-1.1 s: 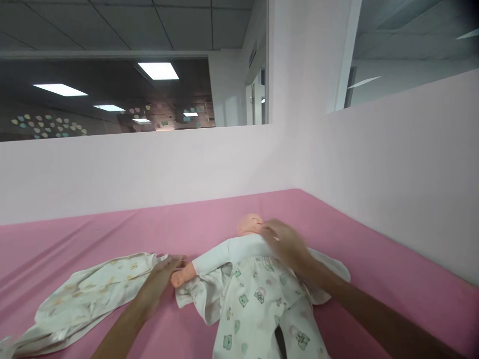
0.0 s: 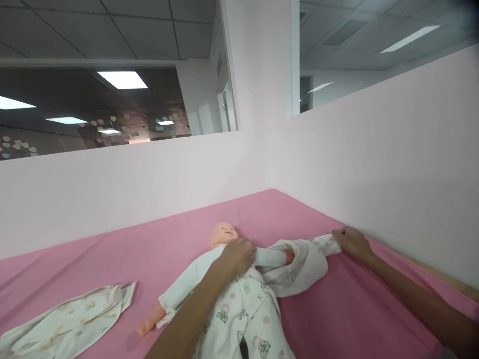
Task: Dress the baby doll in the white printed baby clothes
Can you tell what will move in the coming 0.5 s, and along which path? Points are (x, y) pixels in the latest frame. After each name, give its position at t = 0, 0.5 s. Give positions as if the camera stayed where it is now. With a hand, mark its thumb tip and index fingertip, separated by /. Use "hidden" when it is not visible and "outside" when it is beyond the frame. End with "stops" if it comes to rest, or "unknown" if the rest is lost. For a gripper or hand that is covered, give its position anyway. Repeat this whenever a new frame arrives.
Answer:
white baby shirt with green prints: (299, 267) (294, 280)
left hand: (248, 257)/(251, 263) (279, 261)/(279, 260)
right hand: (335, 232)/(339, 240) (283, 247)/(289, 253)

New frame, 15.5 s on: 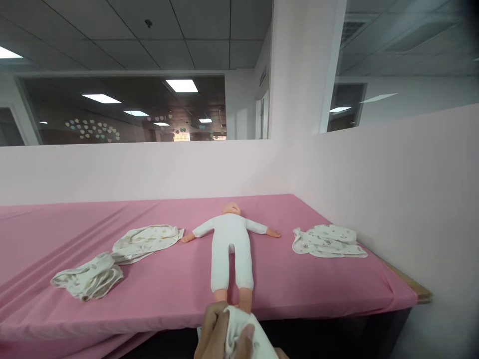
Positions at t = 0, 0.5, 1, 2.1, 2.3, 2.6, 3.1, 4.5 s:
white baby pants with green prints: hidden (276, 305) (295, 223) stops
white baby shirt with yellow prints: (147, 241) (147, 241) (147, 241) (174, 225) (209, 239) (227, 270) (238, 263) (217, 265)

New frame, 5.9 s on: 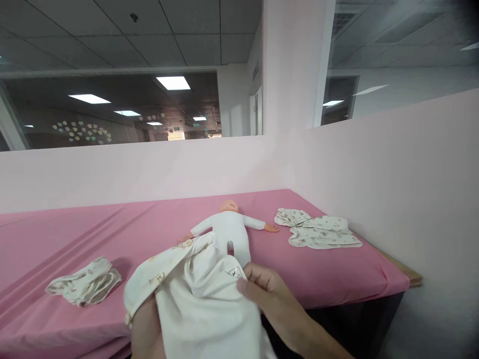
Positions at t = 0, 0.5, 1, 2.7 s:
white baby shirt with yellow prints: (198, 299) (225, 309) (241, 336) (188, 292)
right hand: (236, 281)/(239, 296) (254, 254)/(258, 269) (236, 305)/(238, 310) (230, 227)/(232, 236)

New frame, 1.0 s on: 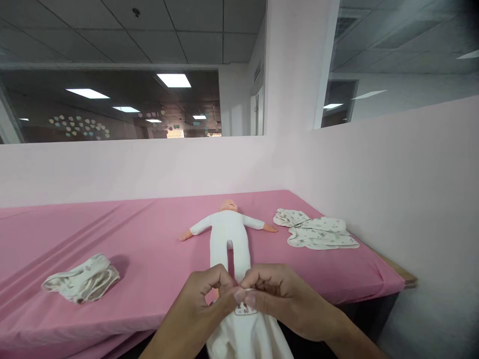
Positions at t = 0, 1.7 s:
white baby shirt with yellow prints: (245, 332) (190, 289)
left hand: (243, 290)/(231, 305) (148, 238)/(141, 248)
right hand: (241, 302)/(243, 307) (233, 226)/(234, 234)

